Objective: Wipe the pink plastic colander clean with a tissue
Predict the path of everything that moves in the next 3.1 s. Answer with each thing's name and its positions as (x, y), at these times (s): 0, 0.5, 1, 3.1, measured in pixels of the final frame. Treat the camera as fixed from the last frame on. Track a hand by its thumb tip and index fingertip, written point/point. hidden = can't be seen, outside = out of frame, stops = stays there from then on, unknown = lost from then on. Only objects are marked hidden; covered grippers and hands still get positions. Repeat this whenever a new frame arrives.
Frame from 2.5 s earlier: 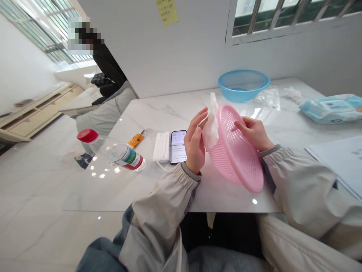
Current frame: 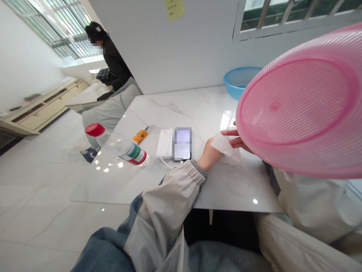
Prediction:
pink plastic colander: hidden (302, 106) (304, 108) (239, 126)
white tissue: (226, 147) (227, 149) (228, 141) (210, 119)

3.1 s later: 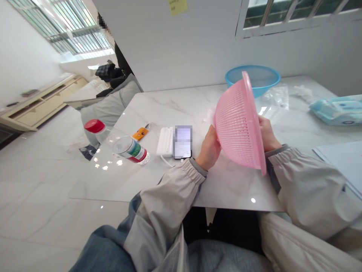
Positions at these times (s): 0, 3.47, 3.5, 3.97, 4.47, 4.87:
pink plastic colander: (240, 125) (245, 166) (245, 166) (238, 148) (241, 135) (241, 135)
white tissue: (211, 117) (210, 151) (210, 151) (213, 115) hidden hidden
left hand: (218, 122)/(229, 118) (218, 120)/(222, 127) (218, 120)/(222, 127) (212, 117)/(219, 119) (221, 128)/(230, 110) (224, 136)/(226, 110)
right hand: (242, 114)/(239, 118) (232, 128)/(229, 129) (232, 128)/(229, 129) (239, 121)/(237, 122) (247, 115)/(247, 126) (246, 114)/(248, 125)

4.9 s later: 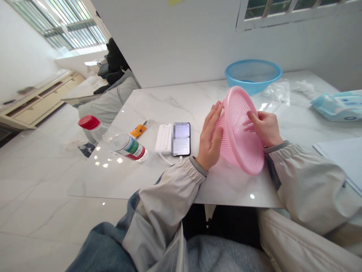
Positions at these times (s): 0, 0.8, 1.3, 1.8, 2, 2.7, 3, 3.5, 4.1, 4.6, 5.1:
pink plastic colander: (240, 131) (241, 118) (236, 106) (229, 106) (233, 104) (240, 100) (242, 99) (240, 98) (231, 92) (253, 91) (253, 91)
white tissue: hidden hidden (208, 102) (214, 122) (216, 128) (222, 144) (222, 143) (236, 148) (225, 142) (224, 138) (222, 135)
left hand: (222, 132)/(225, 105) (229, 144)/(228, 107) (242, 138)/(222, 101) (221, 125)/(198, 103) (220, 127)/(202, 105) (222, 127)/(215, 118) (223, 127)/(220, 127) (239, 141)/(238, 140) (230, 137)/(227, 131) (230, 136)/(228, 127) (229, 131)/(223, 122)
right hand: (246, 110)/(248, 121) (252, 110)/(251, 115) (248, 115)/(248, 117) (252, 111)/(253, 112) (253, 111)/(251, 107) (263, 107)/(260, 96) (265, 106)/(264, 93) (262, 108)/(261, 97) (247, 115)/(251, 100) (263, 102)/(260, 99) (261, 102)/(257, 99)

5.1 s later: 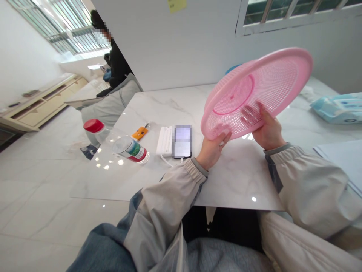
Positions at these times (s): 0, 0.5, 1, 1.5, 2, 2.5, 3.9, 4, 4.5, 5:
pink plastic colander: (253, 94) (250, 90) (257, 100) (250, 92) (250, 94) (253, 95) (255, 89) (257, 92) (259, 94) (246, 88)
left hand: (229, 133)/(224, 124) (227, 131)/(219, 121) (227, 136)/(223, 126) (228, 134)/(221, 122) (228, 133)/(220, 120) (230, 134)/(222, 119) (227, 129)/(218, 116) (226, 129)/(218, 118) (228, 131)/(221, 120) (227, 130)/(220, 120)
right hand: (261, 105)/(257, 102) (249, 109)/(242, 110) (267, 104)/(265, 103) (248, 110)/(244, 110) (245, 113)/(239, 113) (244, 114)/(238, 112) (244, 112)/(237, 113) (248, 111)/(247, 109) (256, 107)/(252, 106) (238, 117)/(230, 116)

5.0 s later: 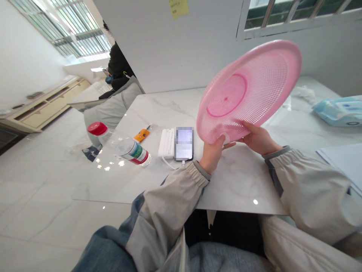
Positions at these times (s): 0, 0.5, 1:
pink plastic colander: (248, 92) (263, 98) (259, 91)
right hand: (239, 120)/(232, 119) (255, 111)/(252, 111) (241, 119)/(229, 120)

